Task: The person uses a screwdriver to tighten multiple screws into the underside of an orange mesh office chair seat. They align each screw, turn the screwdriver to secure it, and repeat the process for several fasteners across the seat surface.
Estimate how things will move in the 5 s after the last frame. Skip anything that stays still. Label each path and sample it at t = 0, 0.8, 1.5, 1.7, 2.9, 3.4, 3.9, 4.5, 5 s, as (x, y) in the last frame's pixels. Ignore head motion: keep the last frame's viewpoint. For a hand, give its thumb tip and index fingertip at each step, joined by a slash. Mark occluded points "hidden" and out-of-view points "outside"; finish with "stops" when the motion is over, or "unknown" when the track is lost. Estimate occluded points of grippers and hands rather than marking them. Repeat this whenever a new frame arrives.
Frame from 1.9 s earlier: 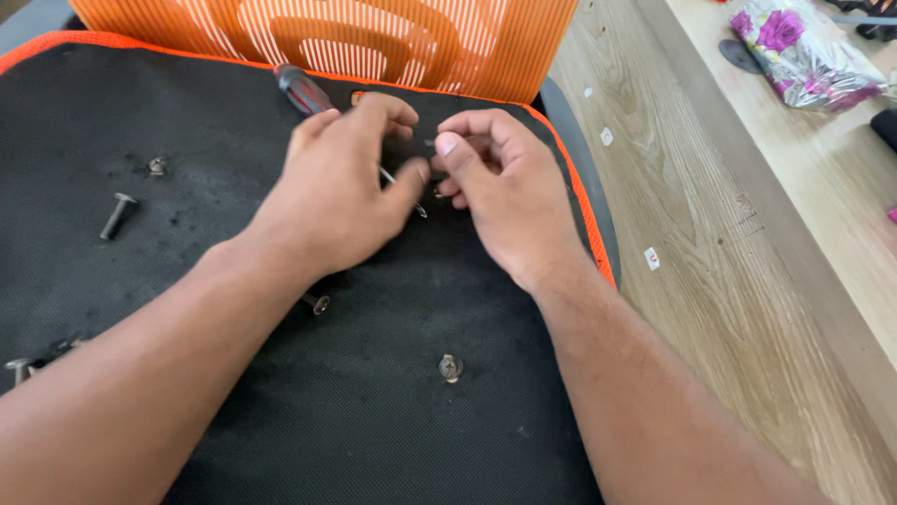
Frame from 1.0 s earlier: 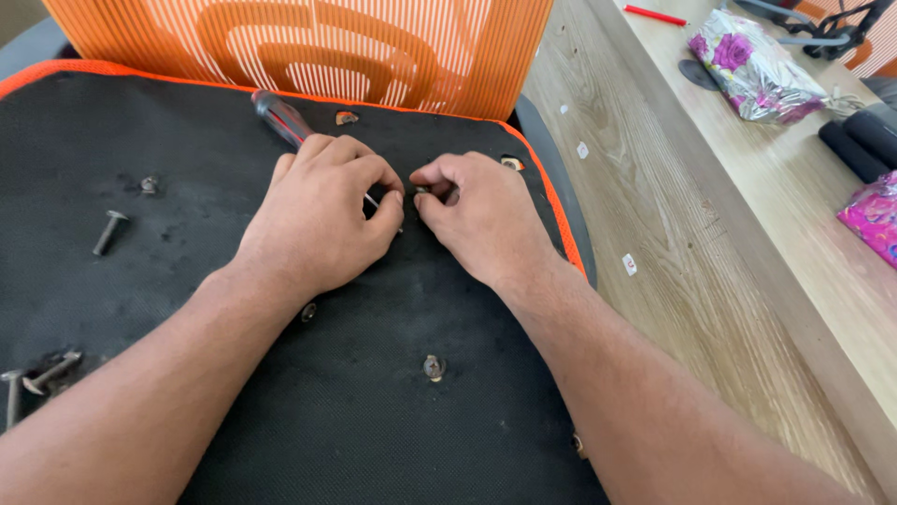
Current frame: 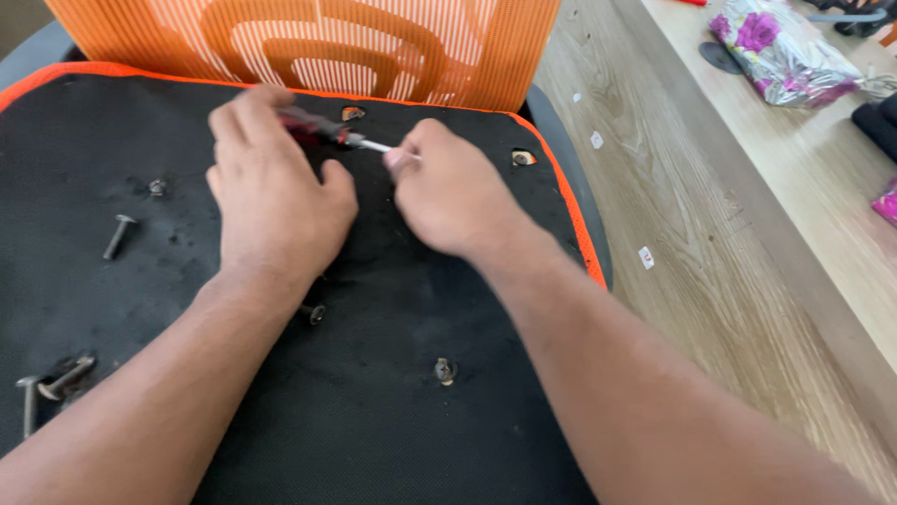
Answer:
red and black screwdriver: (331, 132) (498, 56) (475, 78) (466, 81) (462, 91) (448, 84) (458, 93) (453, 86) (454, 82)
left hand: (325, 166)/(287, 99) (433, 202)/(422, 192) (431, 199)/(411, 189) (433, 201)/(415, 190) (433, 202)/(408, 196) (433, 201)/(411, 193) (435, 200)/(412, 191) (420, 198)/(406, 192) (416, 201)/(405, 193)
right hand: (388, 157)/(405, 171) (454, 127)/(456, 103) (451, 124)/(434, 110) (447, 130)/(430, 119) (429, 133)/(448, 137) (432, 142)/(426, 113) (425, 147)/(430, 133) (422, 145)/(420, 136) (433, 151)/(416, 129)

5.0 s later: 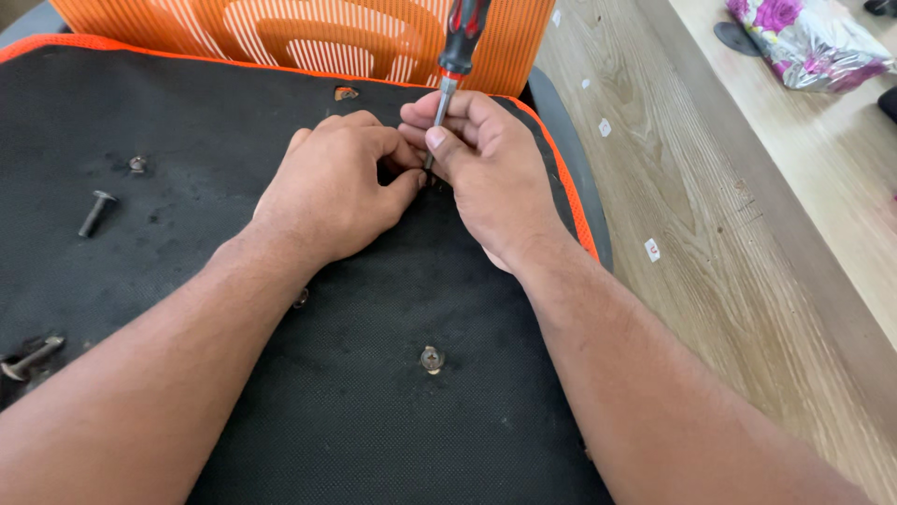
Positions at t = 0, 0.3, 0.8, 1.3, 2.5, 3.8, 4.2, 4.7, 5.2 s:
red and black screwdriver: (455, 59) (448, 63) (468, 56) (454, 57) (446, 59) (469, 68) (455, 68) (460, 65) (482, 70)
right hand: (434, 132)/(417, 109) (423, 133)/(423, 116) (431, 123)/(434, 105) (421, 127)/(428, 116) (430, 114)/(411, 102) (423, 119)/(437, 111) (431, 125)/(441, 124) (435, 125)/(432, 113) (442, 123)/(431, 108)

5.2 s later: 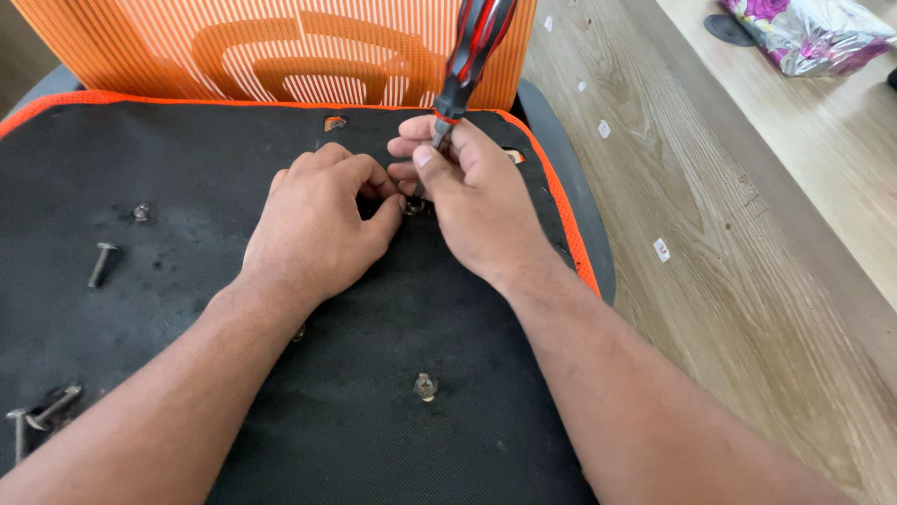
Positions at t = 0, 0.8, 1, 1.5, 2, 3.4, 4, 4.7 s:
red and black screwdriver: (453, 95) (462, 93) (466, 101) (459, 92) (449, 96) (415, 96) (428, 97) (449, 100)
left hand: (396, 205)/(379, 198) (396, 213)/(381, 208) (397, 213)/(383, 207) (390, 220)/(396, 211) (391, 220)/(397, 210) (393, 217)/(393, 211) (390, 215)/(389, 206) (394, 211)/(389, 204)
right hand: (419, 149)/(407, 135) (414, 161)/(416, 144) (418, 163)/(411, 149) (412, 159)/(421, 149) (411, 161)/(420, 154) (406, 169)/(407, 161) (407, 168)/(416, 159) (415, 158)/(406, 143)

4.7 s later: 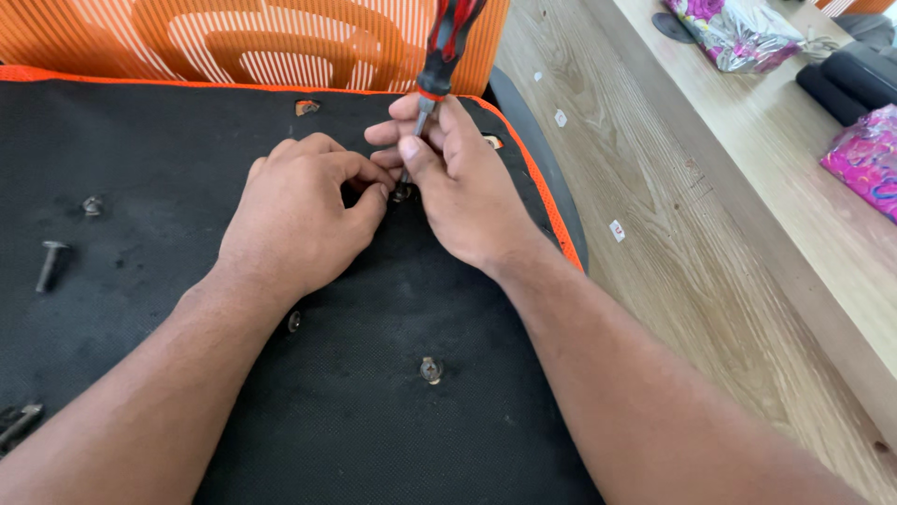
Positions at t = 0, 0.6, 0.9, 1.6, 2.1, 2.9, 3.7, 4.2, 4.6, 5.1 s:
red and black screwdriver: (436, 77) (405, 77) (414, 75) (403, 76) (401, 80) (433, 75) (439, 77) (431, 74) (427, 69) (433, 52)
small black screw: (402, 188) (397, 194) (395, 193) (396, 189) (397, 194) (397, 190) (397, 194) (394, 191) (397, 185) (378, 167)
left hand: (381, 192)/(374, 184) (376, 196)/(369, 190) (376, 195)/(365, 190) (376, 194)/(365, 190) (377, 195)/(370, 191) (376, 193)/(374, 186) (374, 198)/(370, 190) (373, 197)/(374, 190) (363, 203)/(367, 192) (126, 215)/(133, 200)
right hand: (402, 136)/(392, 121) (389, 144)/(379, 131) (389, 146)/(380, 127) (382, 154)/(397, 146) (386, 158)/(389, 148) (399, 143)/(391, 134) (398, 144)/(398, 133) (395, 137)/(392, 135) (389, 142)/(399, 137) (370, 129)/(392, 116)

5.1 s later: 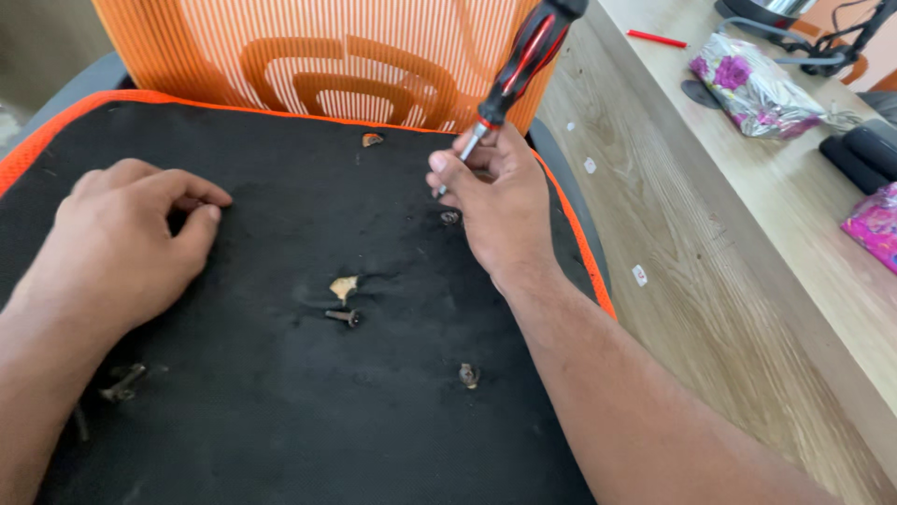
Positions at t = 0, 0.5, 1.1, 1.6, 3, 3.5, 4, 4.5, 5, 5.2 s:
red and black screwdriver: (499, 101) (278, 64) (185, 87) (159, 90) (162, 87) (187, 92) (146, 83) (151, 83) (183, 81) (200, 92)
small black screw: (437, 194) (242, 180) (189, 190) hidden hidden hidden hidden hidden hidden hidden
left hand: (215, 214)/(220, 202) (176, 202)/(171, 197) (180, 203)/(166, 199) (178, 197)/(166, 192) (174, 159)/(163, 162) (181, 168)/(169, 172) (178, 164)/(168, 161) (176, 170)/(175, 170) (180, 170)/(181, 164) (181, 168)/(175, 159)
right hand: (436, 160)/(455, 151) (225, 140)/(236, 122) (156, 152)/(156, 135) (147, 154)/(163, 149) (149, 142)/(138, 124) (156, 139)/(159, 121) (153, 139)/(138, 123) (154, 138)/(147, 121) (171, 137)/(177, 114) (163, 133)/(175, 95)

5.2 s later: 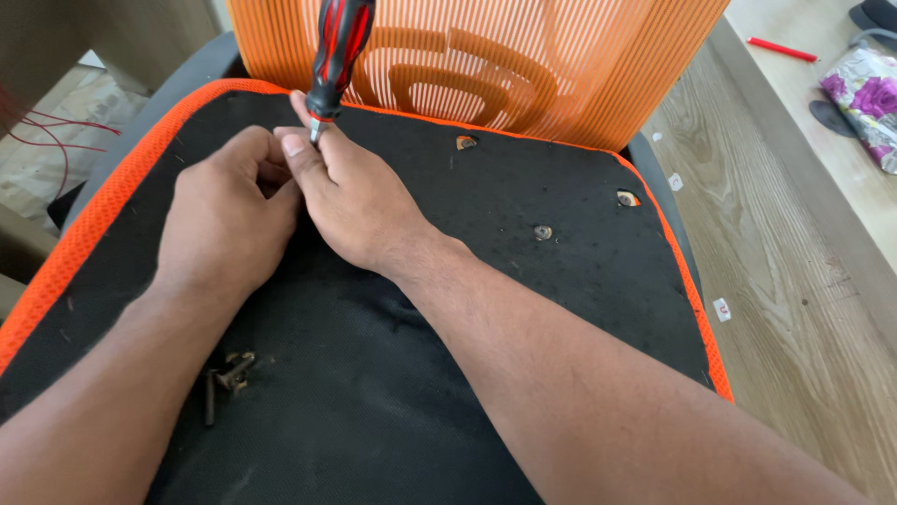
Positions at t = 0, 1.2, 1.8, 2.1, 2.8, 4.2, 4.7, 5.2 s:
red and black screwdriver: (325, 95) (327, 95) (333, 102) (334, 104) (331, 92) (218, 0) (321, 135) (336, 155)
left hand: (300, 173)/(292, 161) (302, 173)/(296, 176) (297, 175)/(289, 174) (302, 183)/(294, 176) (298, 184)/(292, 168) (254, 233)/(241, 211) (267, 229)/(269, 202) (288, 204)/(273, 184)
right hand: (290, 138)/(297, 95) (289, 139)/(290, 118) (285, 136)/(293, 115) (290, 140)/(294, 120) (295, 141)/(295, 124) (252, 63)/(243, 123) (333, 183)/(317, 206) (358, 177)/(359, 219)

